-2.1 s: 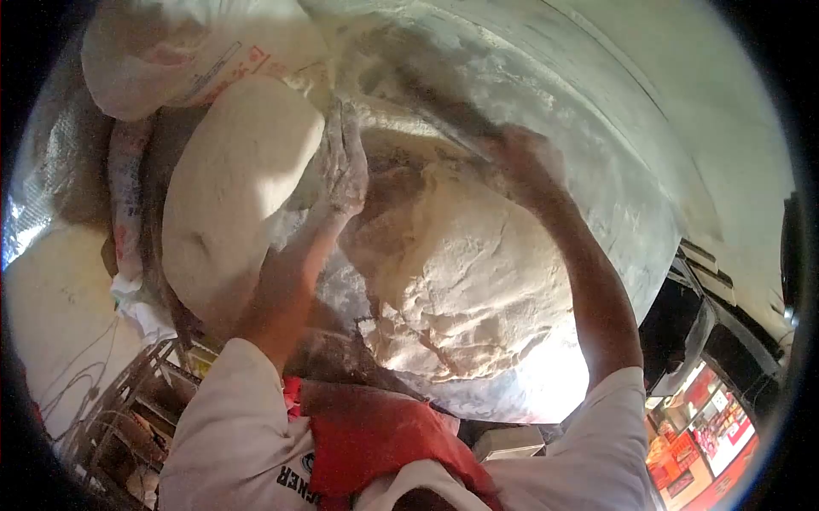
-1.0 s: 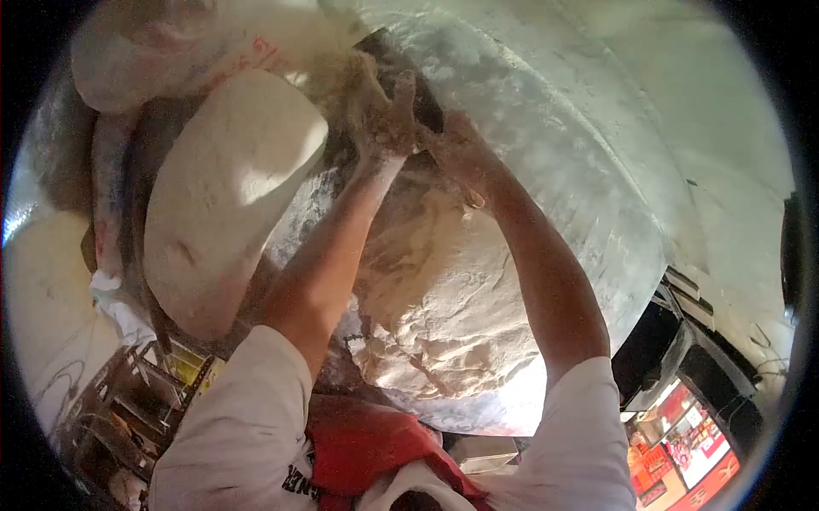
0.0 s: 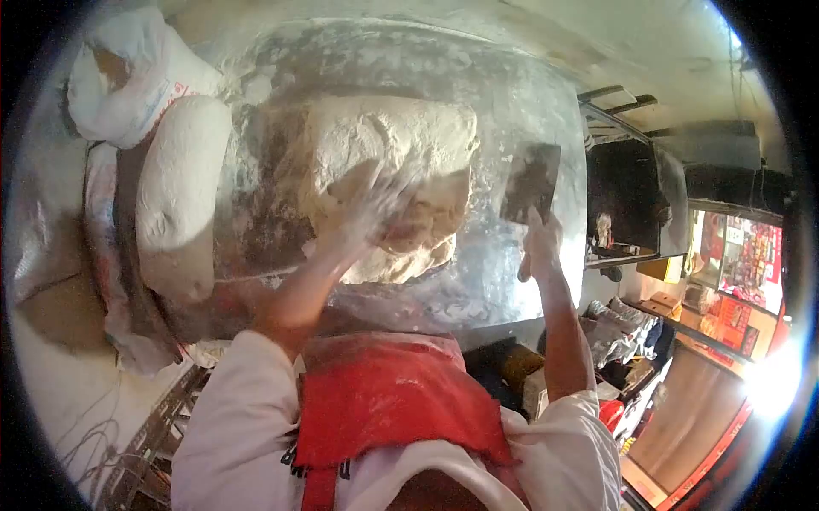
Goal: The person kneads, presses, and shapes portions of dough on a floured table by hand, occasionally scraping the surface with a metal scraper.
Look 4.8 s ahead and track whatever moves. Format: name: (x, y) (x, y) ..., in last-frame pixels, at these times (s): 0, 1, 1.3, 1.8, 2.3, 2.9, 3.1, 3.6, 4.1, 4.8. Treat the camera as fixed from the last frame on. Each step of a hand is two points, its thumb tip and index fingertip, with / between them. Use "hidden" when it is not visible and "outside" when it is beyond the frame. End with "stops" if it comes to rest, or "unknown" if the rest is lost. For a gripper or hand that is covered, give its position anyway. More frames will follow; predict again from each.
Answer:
cleaver-style metal scraper with wooden handle: (532, 189) (506, 149) stops
left hand: (374, 215)/(406, 182) (405, 145)/(403, 126) (414, 162)/(412, 145) (429, 225)/(419, 178) (342, 162)/(363, 143) (337, 202)/(355, 178) (399, 191)/(395, 161) (449, 149)/(437, 120) (437, 198)/(429, 159) (416, 199)/(396, 165)
right hand: (531, 205)/(530, 204) (380, 119)/(378, 93) (396, 149)/(392, 123) (411, 190)/(402, 163) (351, 169)/(339, 139) (355, 213)/(343, 183) (373, 189)/(362, 166) (440, 105)/(441, 86) (437, 152)/(436, 131) (384, 177)/(378, 150)

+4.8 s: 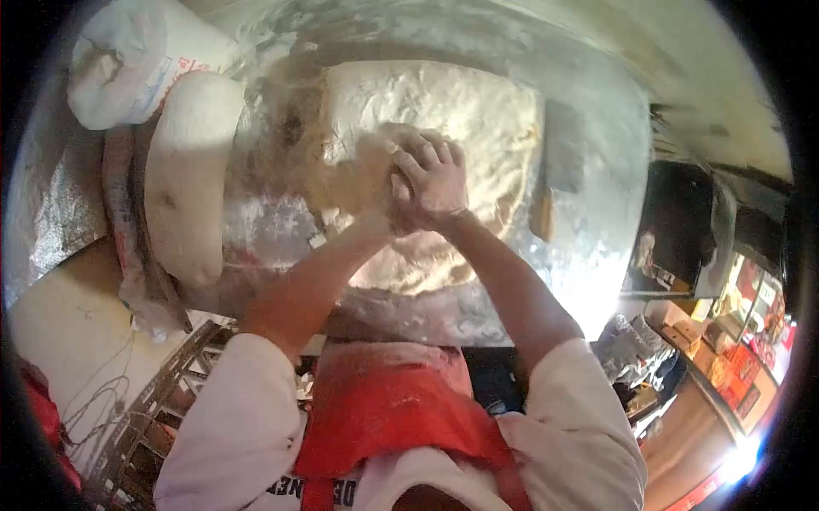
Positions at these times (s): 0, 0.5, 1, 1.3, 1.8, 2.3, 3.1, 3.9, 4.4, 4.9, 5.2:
large rough slab of dough: (426, 172) (407, 152) (417, 154) (422, 166) (421, 170) (420, 153) (418, 210) (414, 228) (417, 226) (414, 220) (419, 194)
left hand: (447, 202)/(430, 156) (368, 108)/(371, 93) (407, 184)/(397, 150) (404, 197)/(401, 173) (451, 186)/(441, 147) (437, 137)/(436, 112) (395, 210)/(397, 181) (449, 267)/(454, 233) (392, 215)/(378, 165) (430, 239)/(426, 196) (428, 211)/(429, 173)
right hand: (409, 178)/(405, 145) (338, 116)/(329, 92) (359, 182)/(347, 153) (371, 188)/(359, 158) (417, 177)/(409, 141) (397, 140)/(399, 97) (458, 211)/(490, 169) (457, 239)/(467, 200) (452, 232)/(468, 189) (400, 246)/(411, 197) (387, 231)/(387, 197)

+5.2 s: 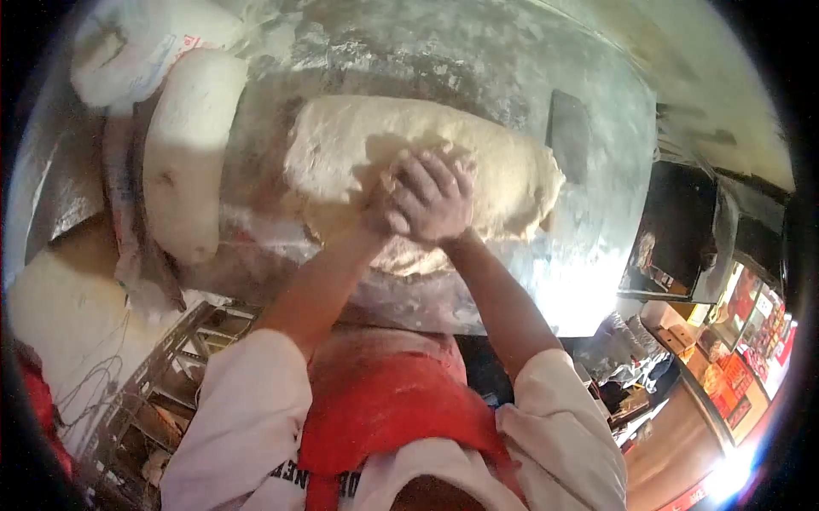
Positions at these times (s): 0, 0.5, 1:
left hand: (429, 195)/(432, 156) (378, 183)/(357, 133) (444, 178)/(453, 140)
right hand: (385, 211)/(387, 177) (468, 196)/(494, 157) (403, 183)/(413, 139)

